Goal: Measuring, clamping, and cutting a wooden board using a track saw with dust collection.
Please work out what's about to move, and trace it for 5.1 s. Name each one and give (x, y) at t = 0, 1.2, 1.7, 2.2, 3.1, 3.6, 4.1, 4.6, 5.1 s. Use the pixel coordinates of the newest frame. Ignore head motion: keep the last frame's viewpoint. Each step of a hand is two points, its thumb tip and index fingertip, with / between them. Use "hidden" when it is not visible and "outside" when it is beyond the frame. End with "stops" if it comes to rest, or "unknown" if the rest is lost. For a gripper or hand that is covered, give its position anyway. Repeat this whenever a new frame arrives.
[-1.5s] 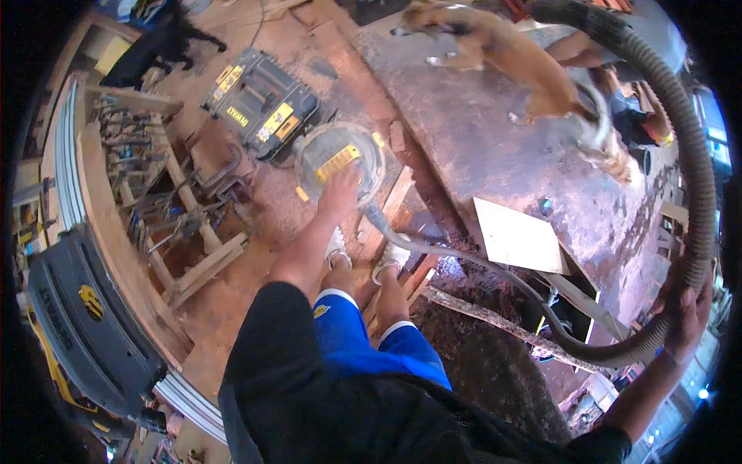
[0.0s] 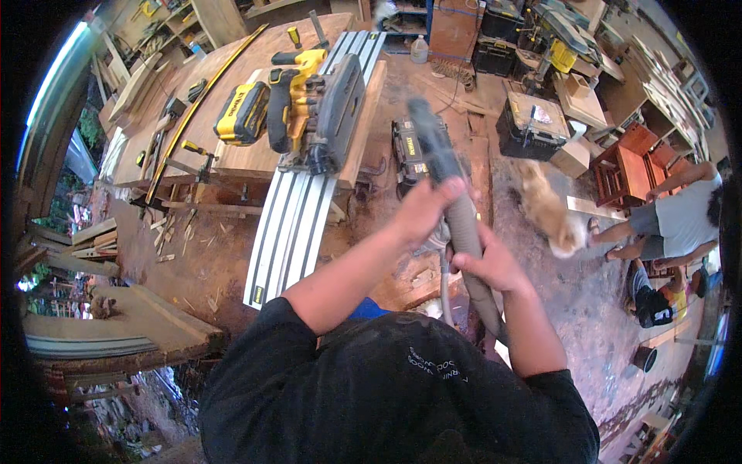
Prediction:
gray ribbed vacuum hose: (473, 269) (372, 289) (356, 248) (354, 236) (356, 241) (366, 234) (373, 226) (354, 227) (346, 219)
left hand: (454, 175)/(464, 177) (204, 198)/(211, 185) (274, 119)/(268, 88) (321, 77)/(319, 59) (318, 90)/(318, 73) (319, 96)/(324, 75) (319, 96)/(320, 79) (327, 153)/(329, 161) (335, 159)/(337, 163)
right hand: (452, 260)/(457, 222) (317, 247)/(330, 219) (344, 251)/(360, 226) (347, 244)/(356, 217) (349, 249)/(357, 221) (362, 246)/(366, 216) (369, 238)/(371, 208) (345, 239)/(354, 209) (339, 229)/(345, 205)

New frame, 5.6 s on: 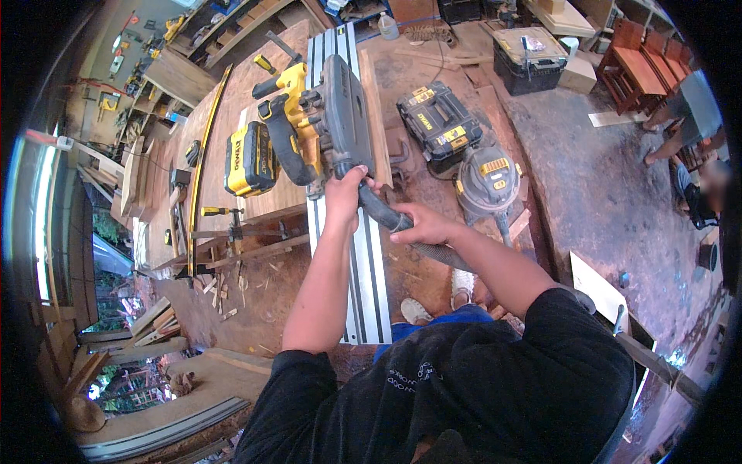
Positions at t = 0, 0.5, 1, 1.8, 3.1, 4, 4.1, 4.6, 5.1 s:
gray ribbed vacuum hose: (429, 249) (393, 227) (398, 233) (395, 223) (428, 243) (425, 245) (425, 244) (432, 244) (446, 258)
yellow and black DeWalt track saw: (301, 133) (300, 130) (301, 133) (301, 134) (300, 130) (299, 131) (299, 130) (294, 138) (285, 148)
left hand: (363, 168)/(365, 173) (362, 169)/(365, 173) (360, 167)/(363, 172) (364, 167)/(366, 171) (363, 169)/(367, 174) (365, 166)/(368, 170) (365, 166)/(367, 171) (357, 167)/(368, 175) (269, 280)/(275, 263)
right hand: (394, 242)/(386, 222) (386, 240)/(384, 210) (395, 241)/(396, 220) (394, 234)/(396, 212) (388, 242)/(382, 220) (378, 224)/(378, 199) (377, 226)/(376, 202) (369, 220)/(379, 190) (322, 130)/(342, 110)

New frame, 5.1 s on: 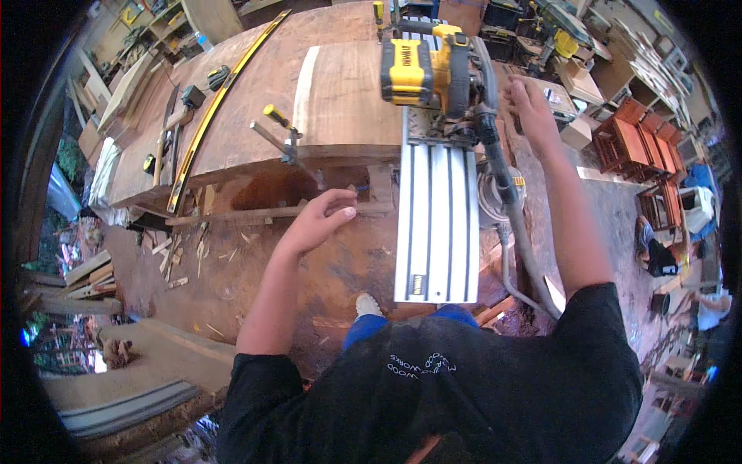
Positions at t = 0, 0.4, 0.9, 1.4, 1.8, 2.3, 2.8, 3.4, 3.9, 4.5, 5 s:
yellow and black DeWalt track saw: (441, 79) (441, 75) (441, 76) (441, 74) (443, 95) (450, 161) (448, 163) (447, 166) (447, 171) (441, 164) (399, 126)
left hand: (356, 209)/(357, 194) (333, 103)/(336, 89) (383, 61)/(386, 57) (421, 69)/(422, 70) (423, 82)/(422, 68) (416, 90)/(420, 64) (415, 89)/(421, 63) (415, 89)/(421, 63) (415, 89)/(421, 64) (419, 91)/(425, 65) (425, 88)/(429, 70)
right hand: (512, 82)/(509, 78) (480, 48)/(485, 57) (483, 42)/(461, 66) (491, 51)/(469, 78) (500, 76)/(470, 103) (517, 164)/(480, 184) (508, 165)/(483, 195) (513, 171)/(477, 197) (515, 173)/(481, 200) (461, 183)/(473, 183) (410, 127)/(424, 129)

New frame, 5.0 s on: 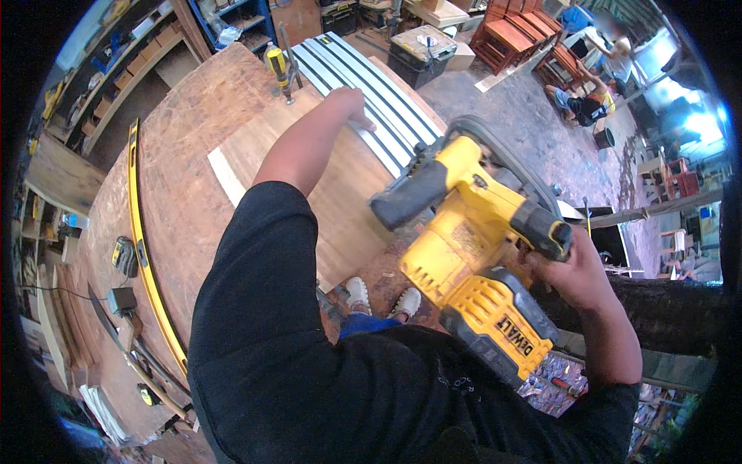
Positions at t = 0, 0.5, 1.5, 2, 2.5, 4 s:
yellow and black DeWalt track saw: (475, 238) (351, 226) (336, 222) stops
yellow and black tape measure: (148, 394) (148, 394) (148, 394) (148, 394) (148, 394) (176, 421)
left hand: (369, 128)/(353, 102) (300, 108)/(300, 97) unknown
right hand: (530, 260)/(526, 244) (394, 226)/(395, 212) (324, 214)/(343, 194) (561, 178)/(555, 166) (561, 312)/(555, 307) (238, 415)/(227, 383)

